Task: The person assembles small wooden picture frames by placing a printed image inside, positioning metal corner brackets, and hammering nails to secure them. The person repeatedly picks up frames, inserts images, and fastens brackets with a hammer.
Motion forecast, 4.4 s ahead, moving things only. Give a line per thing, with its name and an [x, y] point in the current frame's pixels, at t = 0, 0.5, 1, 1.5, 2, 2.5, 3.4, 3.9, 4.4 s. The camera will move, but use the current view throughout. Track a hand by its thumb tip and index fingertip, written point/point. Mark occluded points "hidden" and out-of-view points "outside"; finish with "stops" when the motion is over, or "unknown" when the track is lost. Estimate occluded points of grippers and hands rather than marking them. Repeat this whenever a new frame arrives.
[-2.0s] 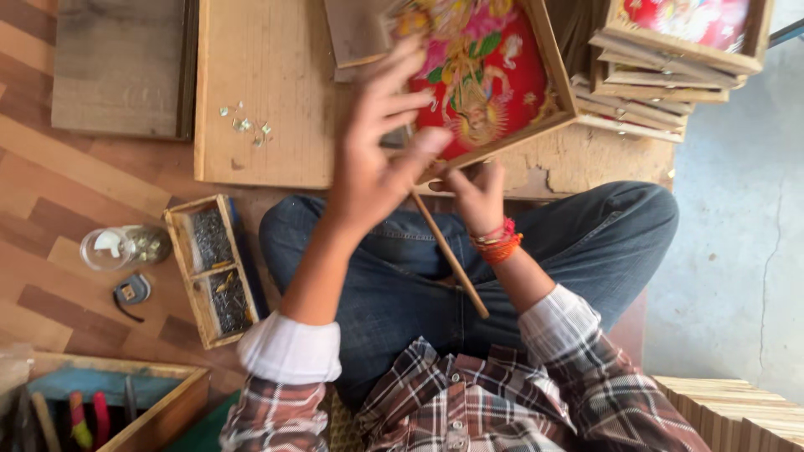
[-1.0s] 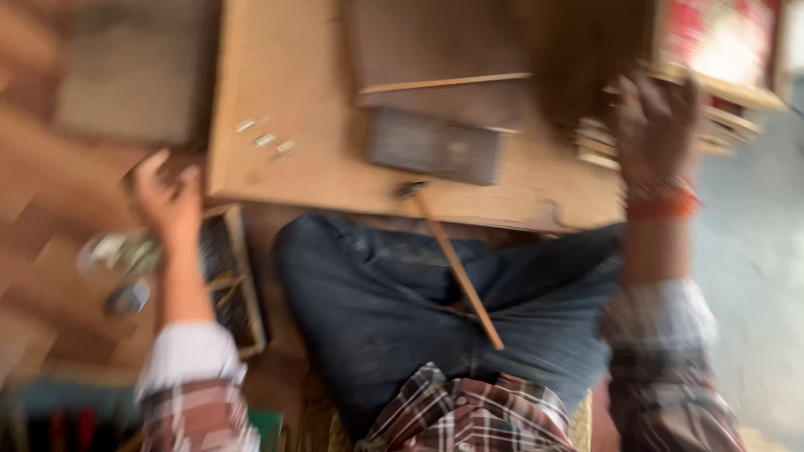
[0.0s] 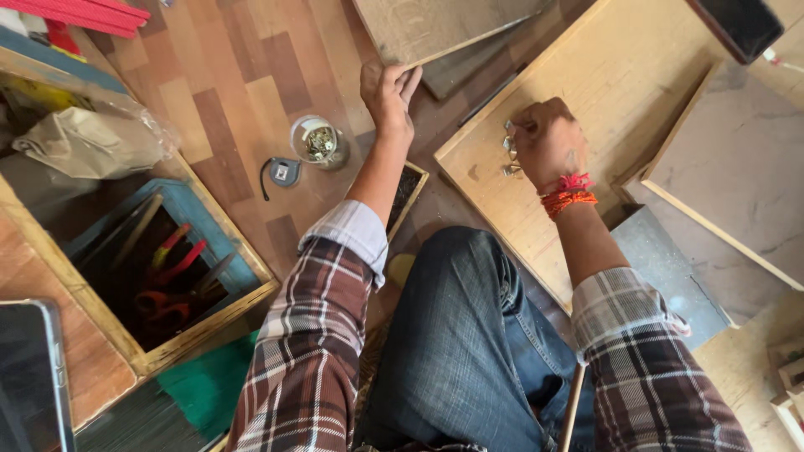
wooden frame with red picture: [446, 20] [569, 92] [630, 201] [657, 319] [663, 348] [646, 335] [627, 295] [611, 278] hidden
small metal hanger bracket: hidden hidden hidden hidden [684, 269] [694, 269] [722, 243] [712, 223] hidden
left hand: [400, 60]/[389, 52] [373, 138]/[393, 107] [440, 160]/[453, 155] [649, 245]/[693, 242] [646, 260]/[661, 265] [644, 259]/[660, 266] [551, 218]/[573, 209] [383, 198]/[388, 180] [389, 194]/[388, 188]
right hand: [515, 126]/[519, 123] [772, 160]/[778, 160] outside [793, 323]/[798, 323] [725, 266]/[726, 261] [720, 263]/[790, 262] [706, 277]/[781, 237] [720, 270]/[750, 230] unknown

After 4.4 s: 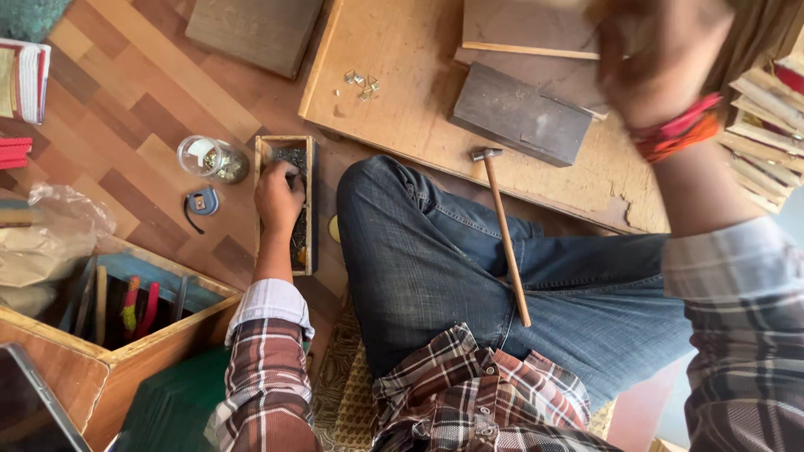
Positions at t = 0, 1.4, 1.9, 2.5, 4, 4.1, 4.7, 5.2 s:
wooden-handled hammer: [505, 235] [559, 157] [584, 151] [582, 164] [517, 244] stops
wooden frame with red picture: hidden [544, 108] [537, 103] [534, 111] outside outside stops
wooden frame with pink picture: [255, 28] [255, 28] [255, 28] [255, 28] [255, 28] [255, 28] [269, 40] [258, 34]
left hand: [298, 175]/[294, 170] [514, 122]/[508, 116] [505, 119]/[509, 111] [495, 116]/[513, 87] [341, 103]/[321, 77] [311, 96]/[290, 76] [306, 65]/[237, 49] [254, 61]/[224, 62]

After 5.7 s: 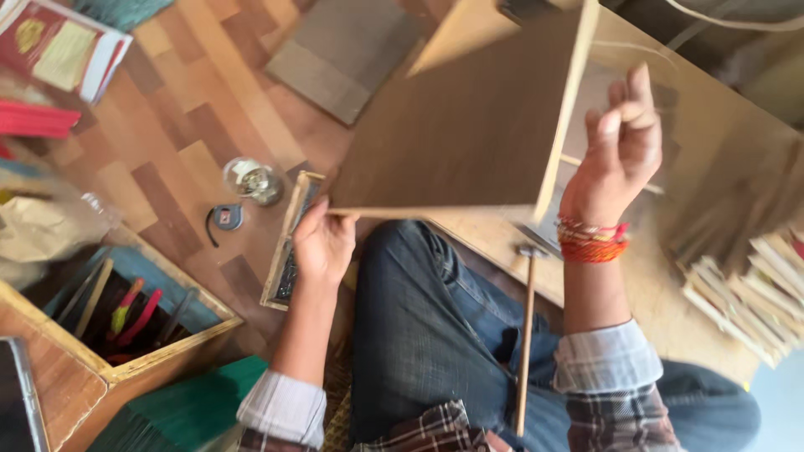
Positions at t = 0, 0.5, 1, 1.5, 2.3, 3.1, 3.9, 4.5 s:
wooden frame with pink picture: [467, 119] [499, 169] [514, 204] [525, 222] [508, 218] hidden [560, 201] [560, 201]
small metal hanger bracket: hidden hidden hidden [539, 170] [525, 158] hidden [541, 224] [541, 224]
left hand: [321, 196]/[331, 175] [375, 186]/[385, 181] [500, 171]/[515, 147] [505, 186]/[509, 185] [513, 180]/[518, 166] [323, 225]/[327, 206] [315, 219]/[320, 206] [311, 211]/[310, 210]
right hand: [603, 119]/[610, 119] [603, 183]/[613, 185] [613, 209]/[625, 208] [567, 181]/[571, 156] [553, 217]/[550, 173] [706, 188]/[738, 176] [524, 323]/[546, 295] [520, 376]/[544, 332]

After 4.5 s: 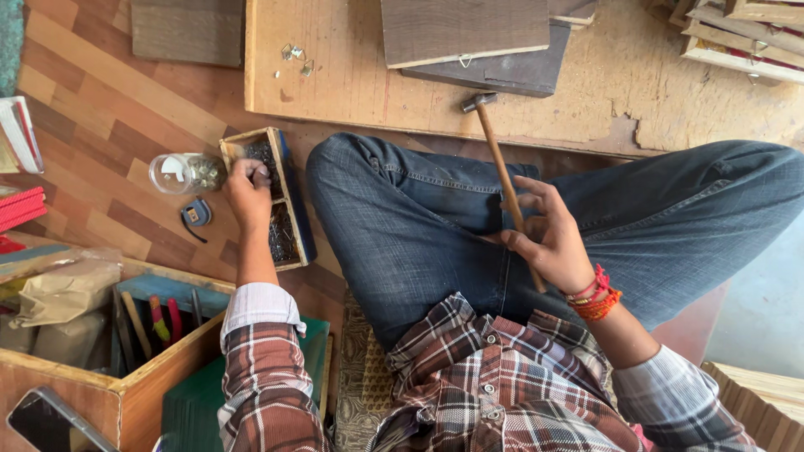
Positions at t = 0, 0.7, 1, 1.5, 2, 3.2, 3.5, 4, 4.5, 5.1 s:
wooden-handled hammer: [506, 188] [539, 112] [518, 94] [529, 85] [561, 108] [494, 202] stops
wooden frame with pink picture: [465, 28] [480, 29] [483, 35] [478, 29] [475, 39] outside outside outside hidden hidden
wooden frame with pink picture: [188, 28] [188, 28] [188, 28] [188, 28] [188, 28] [188, 28] [188, 28] [188, 28] [187, 30] outside
left hand: [262, 168]/[261, 167] [463, 45]/[455, 43] [469, 51]/[456, 48] [461, 46]/[456, 39] [442, 51]/[402, 9] [442, 69]/outside [326, 112]/[307, 87] [234, 93]/[208, 80] [238, 43]/[193, 56] [180, 59]/[150, 46]
right hand: [509, 235]/[519, 180] [550, 196]/[566, 160] [550, 180]/[553, 146] [553, 178]/[560, 152] [552, 180]/[568, 163] [522, 111]/[529, 88] [654, 44]/outside [559, 92]/[553, 75] [322, 56]/[298, 31] [315, 37]/[311, 20]

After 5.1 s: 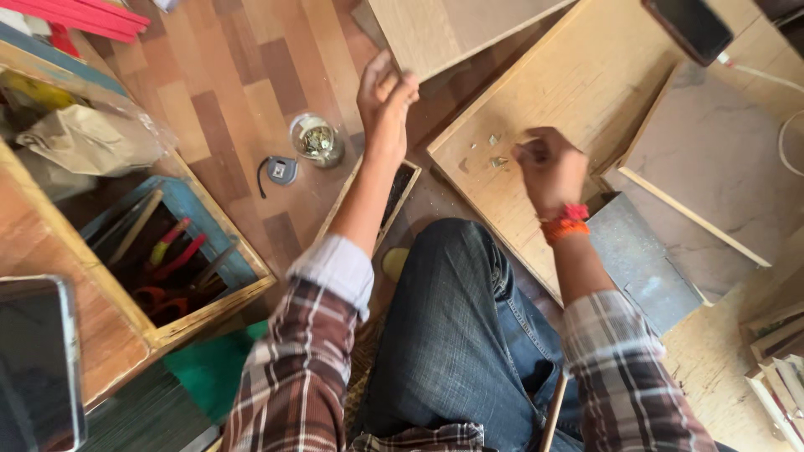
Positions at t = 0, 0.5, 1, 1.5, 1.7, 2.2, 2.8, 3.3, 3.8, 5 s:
wooden-handled hammer: [554, 412] [554, 412] [554, 412] [554, 412] [554, 412] [554, 412] [554, 412] [554, 412] [554, 412] [702, 365]
wooden frame with pink picture: [459, 25] [640, 235] [614, 228] [645, 271] [638, 264] [623, 246] [611, 226] [609, 215] hidden [640, 242]
small metal hanger bracket: hidden hidden hidden hidden [730, 242] [726, 233] [721, 221] hidden hidden [639, 275]
left hand: [414, 76]/[395, 42] [429, 184]/[464, 180] [472, 174]/[464, 146] [670, 218]/[680, 215] [652, 214]/[662, 221] [657, 211]/[671, 205] [438, 179]/[438, 163] [384, 199]/[393, 177] [385, 196]/[387, 186] [642, 267]/[643, 263]
right hand: [519, 150]/[529, 138] outside [694, 289]/[706, 294] outside [756, 253]/[748, 244] [705, 241]/[715, 186] [725, 265]/[786, 226] [736, 248]/[745, 215] unknown

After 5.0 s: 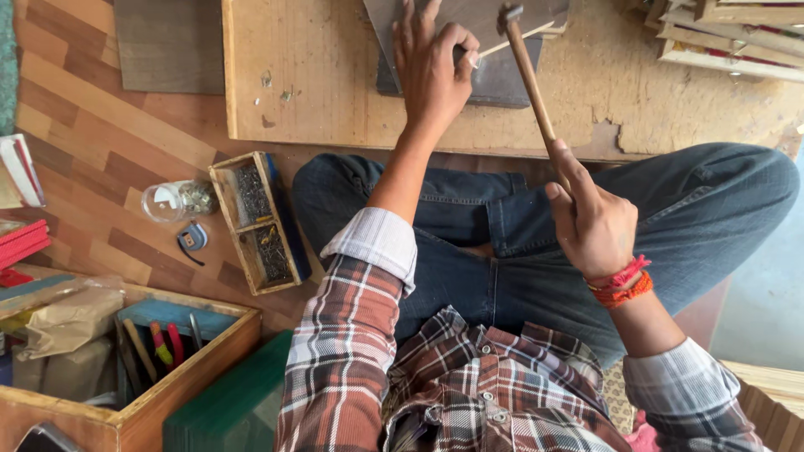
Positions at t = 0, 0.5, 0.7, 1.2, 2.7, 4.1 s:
wooden-handled hammer: [534, 98] [530, 94] [518, 97] [539, 102] [484, 226] [484, 226]
wooden frame with pink picture: [467, 28] [463, 26] [462, 27] [460, 25] outside hidden
left hand: [473, 51]/[465, 48] [470, 55]/[463, 49] [451, 56]/[465, 26] [451, 54]/[469, 24] [209, 114]/[179, 96] [188, 108]/[163, 92]
right hand: [549, 185]/[559, 140] [548, 184]/[558, 140] [545, 183]/[557, 143] [534, 190]/[540, 150] outside [299, 96]/[295, 88]

